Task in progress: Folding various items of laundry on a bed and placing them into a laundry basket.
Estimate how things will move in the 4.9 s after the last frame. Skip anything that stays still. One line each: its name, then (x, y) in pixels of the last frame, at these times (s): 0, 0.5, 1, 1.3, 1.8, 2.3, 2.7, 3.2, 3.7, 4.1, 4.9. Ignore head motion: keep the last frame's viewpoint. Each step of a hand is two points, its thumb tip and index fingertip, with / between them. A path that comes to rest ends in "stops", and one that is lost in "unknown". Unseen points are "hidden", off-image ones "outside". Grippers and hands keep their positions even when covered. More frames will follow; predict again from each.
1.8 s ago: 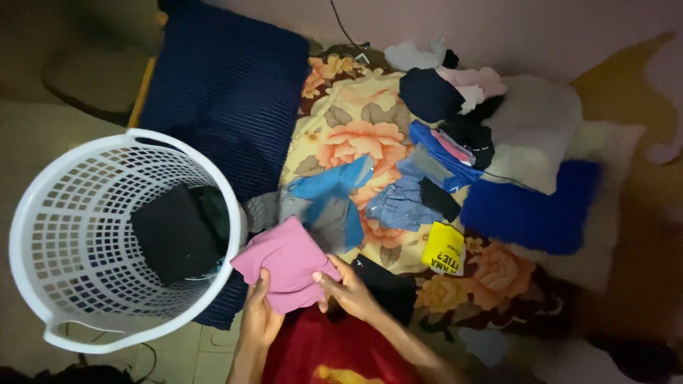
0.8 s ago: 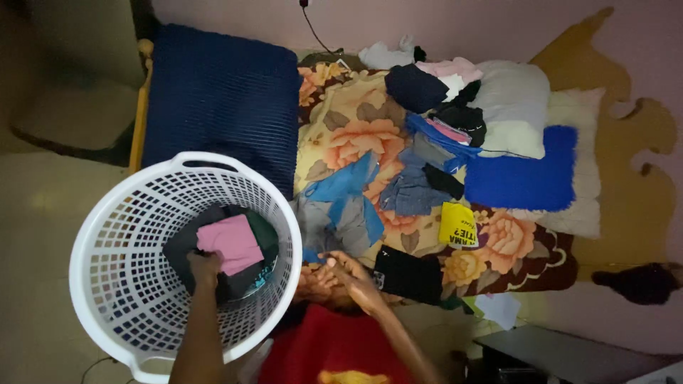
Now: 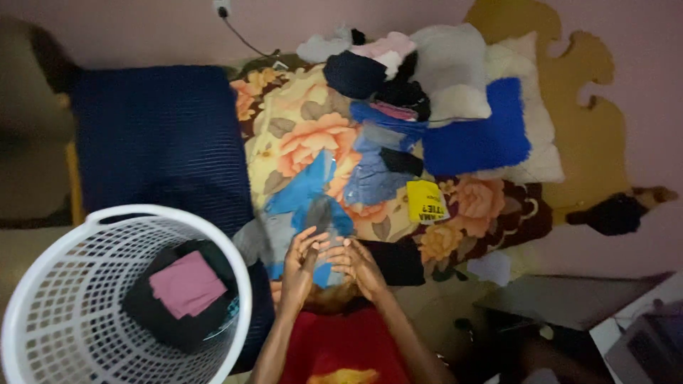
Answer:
yellow printed T-shirt: (426, 201) (426, 201) (426, 201) (426, 199) (372, 196) (359, 234) (370, 249) (331, 261) (350, 215) (356, 181) (359, 207)
left hand: (314, 244)/(314, 229) (386, 213)/(384, 208) (385, 228)/(382, 221) (381, 235)/(378, 228) (376, 228)/(361, 203) (319, 226)/(319, 222) (339, 246)/(333, 238) (298, 237)/(314, 232) (304, 240)/(300, 235) (294, 217)/(292, 209) (280, 205)/(276, 203)
right hand: (346, 243)/(334, 241) (430, 215)/(424, 213) (430, 216)/(427, 215) (421, 216)/(418, 213) (383, 220)/(377, 220) (379, 221)/(371, 217) (376, 215)/(365, 213) (352, 256)/(350, 239) (414, 166)/(411, 162) (432, 140)/(420, 143) (436, 153)/(425, 155)

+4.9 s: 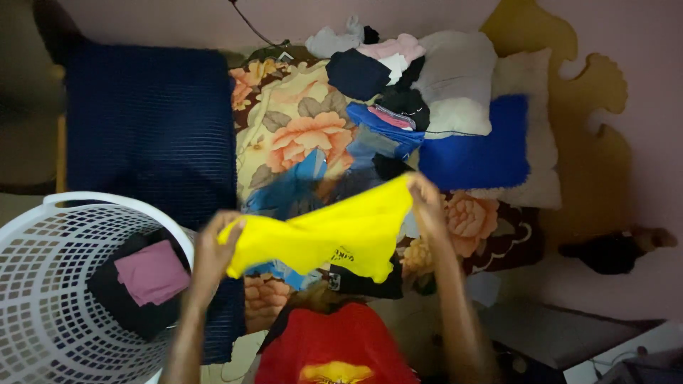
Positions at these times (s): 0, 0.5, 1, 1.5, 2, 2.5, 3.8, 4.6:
yellow printed T-shirt: (323, 234) (295, 131) (320, 166) (313, 214) (296, 201) (296, 206) (306, 193) (308, 257)
left hand: (244, 223)/(242, 219) (167, 136)/(158, 127) (220, 222)/(216, 215) (238, 264)/(236, 257) (178, 228)/(175, 238) (189, 230)/(180, 234) (226, 243)/(232, 245) (243, 324)/(247, 326)
right hand: (412, 184)/(402, 183) (442, 54)/(439, 54) (425, 106)/(419, 102) (388, 151)/(376, 134) (408, 158)/(400, 153) (399, 167)/(400, 163) (403, 191)/(401, 191) (388, 254)/(392, 258)

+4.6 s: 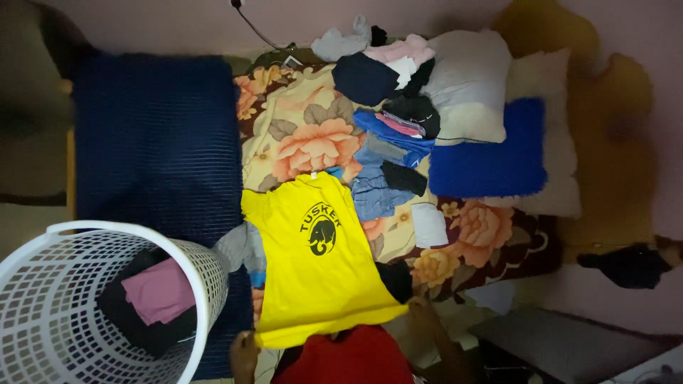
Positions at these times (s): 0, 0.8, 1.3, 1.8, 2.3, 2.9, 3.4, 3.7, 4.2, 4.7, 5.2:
yellow printed T-shirt: (316, 261) (307, 223) (312, 226) (311, 207) (325, 248) (335, 252) (349, 251) (342, 240) (329, 238) (320, 231) (333, 256)
left hand: (252, 329)/(256, 331) (270, 241)/(257, 228) (284, 273)/(282, 269) (277, 237)/(272, 239) (244, 249)/(249, 263) (243, 272)/(246, 269) (247, 267)/(244, 260) (237, 253)/(240, 252) (231, 221)/(234, 220) (318, 247)/(323, 241) (317, 263)/(317, 249)
right hand: (398, 260)/(402, 263) (372, 225)/(375, 229) (371, 242)/(371, 240) (365, 227)/(367, 232) (397, 215)/(397, 220) (420, 236)/(412, 228) (434, 215)/(443, 213) (446, 200)/(444, 208) (415, 183)/(415, 192) (326, 248)/(330, 242) (328, 275)/(322, 255)

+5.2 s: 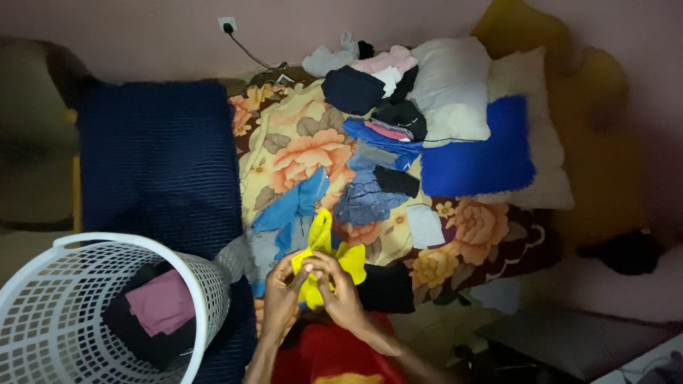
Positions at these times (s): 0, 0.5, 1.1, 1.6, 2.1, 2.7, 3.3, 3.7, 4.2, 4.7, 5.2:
yellow printed T-shirt: (321, 257) (294, 263) (283, 269) (287, 253) (306, 259) (324, 255) (316, 282) (312, 277) (315, 281) (304, 286) (313, 264)
left hand: (307, 266)/(307, 252) (276, 265)/(284, 258) (252, 266)/(257, 257) (235, 260)/(239, 253) (254, 248)/(261, 239) (286, 257)/(300, 258) (281, 268)/(291, 264) (291, 281)/(285, 256) (287, 290)/(285, 277) (275, 282)/(274, 273) (290, 269)/(282, 253)
right hand: (317, 276)/(310, 256) (331, 268)/(328, 250) (326, 267)/(328, 256) (330, 240)/(331, 231) (338, 252)/(330, 246) (355, 229)/(341, 229) (348, 250)/(340, 252) (344, 267)/(338, 250) (356, 242)/(352, 244) (342, 262)/(336, 254) (296, 313)/(287, 291)

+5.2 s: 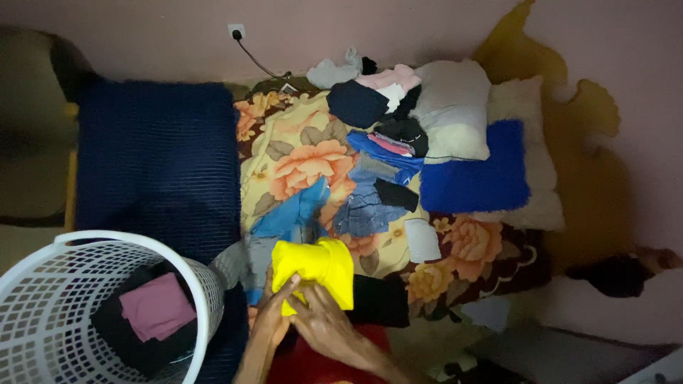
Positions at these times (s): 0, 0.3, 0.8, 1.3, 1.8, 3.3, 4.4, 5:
yellow printed T-shirt: (314, 272) (299, 283) (265, 288) (266, 321) (133, 336) (174, 300) stops
left hand: (290, 276)/(282, 259) (285, 282)/(283, 260) (235, 282)/(233, 260) (233, 310)/(242, 280) (117, 326)/(124, 310) (364, 275)/(359, 249) (397, 264)/(392, 257) (375, 261)/(370, 257)
right hand: (296, 320)/(288, 298) (303, 295)/(301, 261) (337, 288)/(335, 282) (270, 316)/(265, 291) (190, 351)/(192, 305) (374, 264)/(371, 254) (410, 221)/(407, 217) (379, 226)/(380, 222)

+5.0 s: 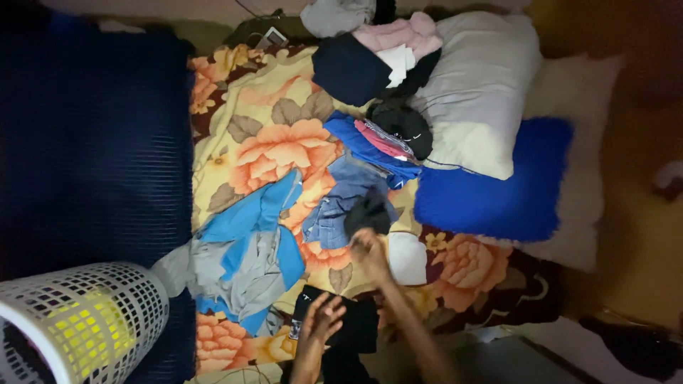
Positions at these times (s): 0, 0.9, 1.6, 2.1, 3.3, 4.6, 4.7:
small black garment: (368, 217) (260, 360) outside outside outside outside outside
left hand: (329, 310)/(329, 295) (250, 360)/(260, 349) outside outside outside outside outside
right hand: (353, 247)/(356, 241) outside/(280, 359) (289, 357)/(274, 351) (273, 381)/(257, 360) (283, 376)/(279, 377) (267, 362)/(269, 363) (261, 369)/(263, 367)

